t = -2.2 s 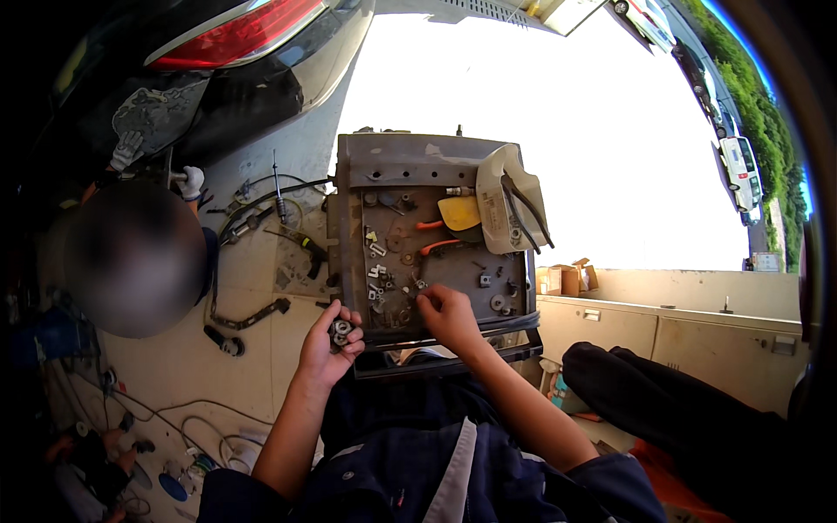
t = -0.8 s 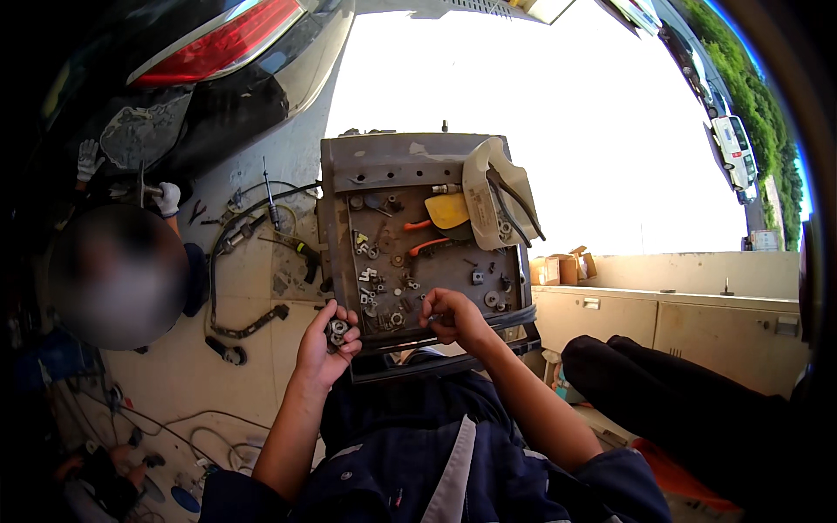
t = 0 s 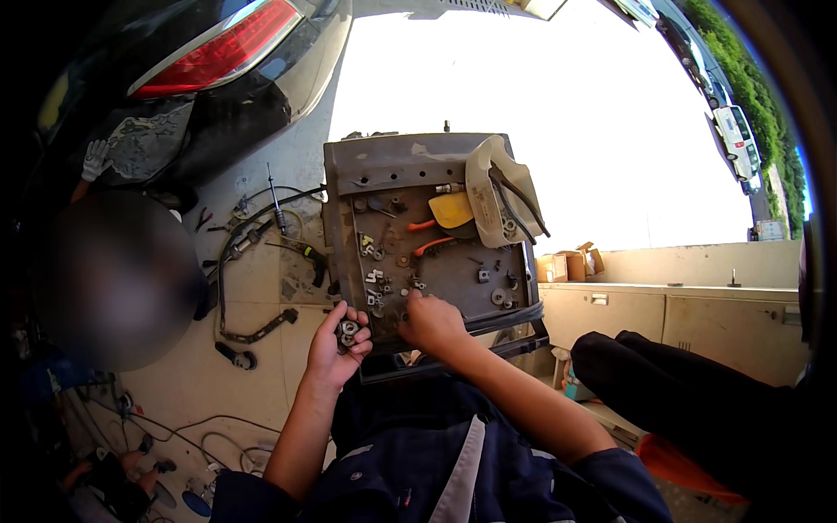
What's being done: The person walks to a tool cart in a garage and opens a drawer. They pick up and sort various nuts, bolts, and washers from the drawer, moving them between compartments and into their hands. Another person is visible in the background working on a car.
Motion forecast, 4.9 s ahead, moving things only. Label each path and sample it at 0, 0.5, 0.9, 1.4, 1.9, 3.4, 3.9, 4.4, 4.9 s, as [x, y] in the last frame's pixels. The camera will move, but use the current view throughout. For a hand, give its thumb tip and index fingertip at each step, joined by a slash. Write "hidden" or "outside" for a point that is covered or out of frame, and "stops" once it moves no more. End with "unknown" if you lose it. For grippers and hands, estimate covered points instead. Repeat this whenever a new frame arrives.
bunch of metal washers: [348, 335] [346, 333] [353, 328] [396, 326] [420, 308] [458, 333] [466, 340] [470, 348] [465, 348]
shiny silver washer: hidden hidden hidden hidden hidden [421, 309] [416, 317] [407, 319] [401, 313]
dull metal washer: [435, 313] [473, 305] [453, 315] [448, 312] hidden hidden hidden hidden hidden
left hand: [340, 303]/[349, 317] [341, 301]/[349, 314] [349, 295]/[357, 310] [390, 295]/[402, 304] [408, 278]/[423, 290] [410, 302]/[419, 272] [414, 339]/[420, 303] [398, 313]/[396, 321] [385, 304]/[388, 319]
right hand: [404, 322]/[417, 308] [464, 289]/[465, 304] [455, 289]/[446, 305] [448, 285]/[436, 305] [469, 292]/[452, 281] [469, 292]/[430, 274] [476, 301]/[429, 282] [477, 311]/[427, 296] [475, 311]/[425, 296]

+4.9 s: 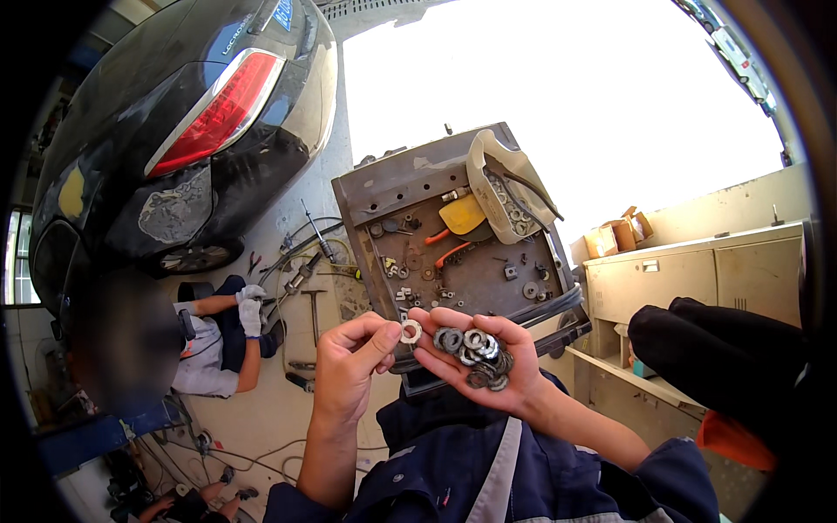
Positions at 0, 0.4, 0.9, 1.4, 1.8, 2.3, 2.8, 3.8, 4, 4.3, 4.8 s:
bunch of metal washers: [477, 354] [474, 355] [498, 353] [525, 347] [500, 311] [483, 304] [472, 305] [470, 315] [469, 316] [469, 319] [384, 337]
shiny silver washer: [409, 331] [402, 328] [454, 262] hidden hidden hidden hidden hidden hidden hidden hidden
left hand: [392, 326]/[398, 338] [383, 325]/[398, 331] [439, 258]/[444, 269] [484, 193]/[482, 210] [442, 286]/[468, 287] [446, 268]/[484, 252] [455, 275]/[482, 256] [463, 288]/[487, 276] [463, 290]/[488, 279] [457, 289]/[483, 280] [369, 307]/[378, 318]
right hand: [482, 317]/[431, 310] [480, 319]/[430, 312] [503, 318]/[456, 309] [531, 316]/[492, 303] [509, 273]/[489, 284] [509, 270]/[476, 283] [480, 289]/[458, 281] [459, 280]/[454, 274] [457, 279]/[455, 271] [459, 284]/[459, 277] [468, 293]/[469, 291]

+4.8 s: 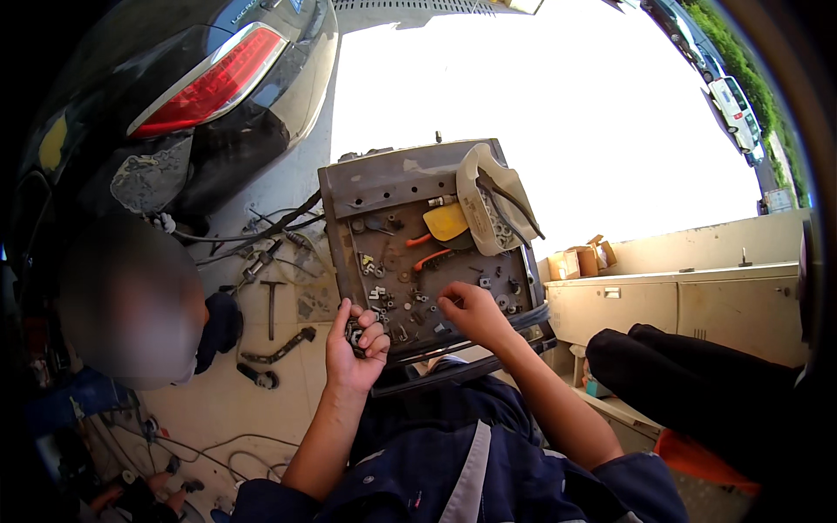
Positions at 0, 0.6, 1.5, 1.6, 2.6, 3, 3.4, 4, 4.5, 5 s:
bunch of metal washers: [357, 335] [330, 357] [324, 356] [324, 355] [324, 358] stops
pile of metal clips and bolts: [378, 299] [379, 306] [381, 312] [381, 313] [380, 306] [384, 302] [385, 286] [379, 267] stops
left hand: [344, 302]/[353, 314] [314, 325]/[325, 338] stops
right hand: [443, 299]/[444, 297] [395, 325]/[377, 301] [390, 333]/[388, 312] [386, 332]/[384, 310] [381, 320]/[388, 328] [385, 335]/[395, 333] [406, 307]/[409, 317] [395, 330]/[399, 324] [384, 314]/[401, 306] [370, 277]/[384, 273]

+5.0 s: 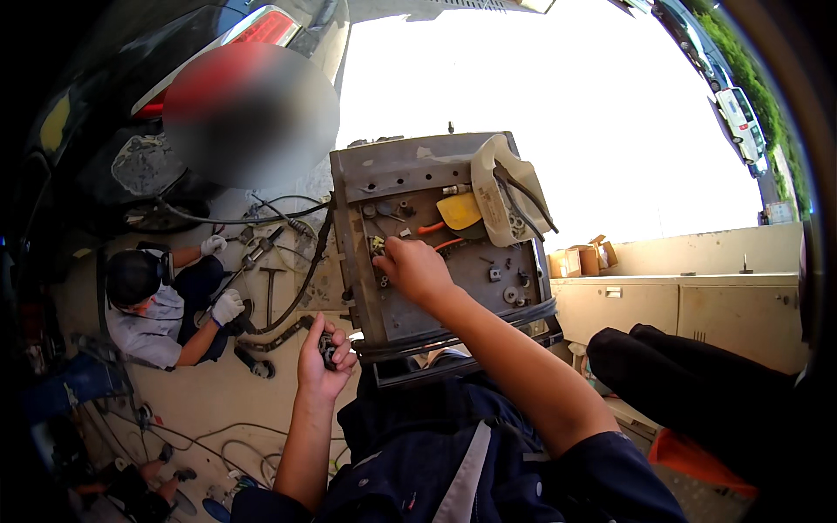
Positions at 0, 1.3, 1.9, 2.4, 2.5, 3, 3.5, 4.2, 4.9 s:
pile of metal clips and bolts: [385, 248] [386, 223] stops
left hand: [318, 316]/[327, 329] [310, 325]/[320, 337] [310, 326]/[321, 338] [317, 320]/[328, 332] [331, 308]/[343, 322] [441, 305]/[426, 305] [418, 320]/[408, 333] [420, 354]/[414, 370] [399, 353]/[397, 367]
right hand: [380, 264]/[394, 261] [395, 251]/[387, 249] [410, 234]/[406, 238] [456, 262]/[447, 257] [490, 283]/[481, 279] [472, 341]/[470, 327] [444, 327]/[452, 311] [441, 326]/[433, 321] [395, 218]/[393, 212]

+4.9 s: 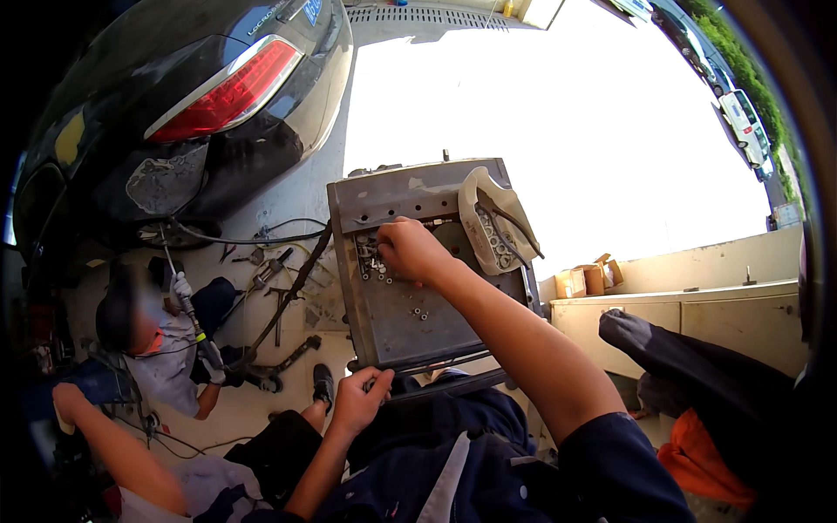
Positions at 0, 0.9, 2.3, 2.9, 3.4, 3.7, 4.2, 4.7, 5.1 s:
left hand: [390, 375]/[388, 387] [405, 312]/[405, 332] [410, 324]/[410, 332] [388, 353]/[398, 334] [384, 346]/[396, 330] [379, 349]/[393, 329] [379, 342]/[392, 326] [401, 378]/[405, 333] [411, 385]/[408, 339]
right hand: [386, 248]/[385, 242] [451, 308]/[453, 310] [430, 360]/[429, 345] [415, 348]/[412, 330] [419, 344]/[419, 336] [416, 345]/[416, 337] [410, 349]/[408, 328] [421, 353]/[417, 334] [450, 354]/[446, 338]

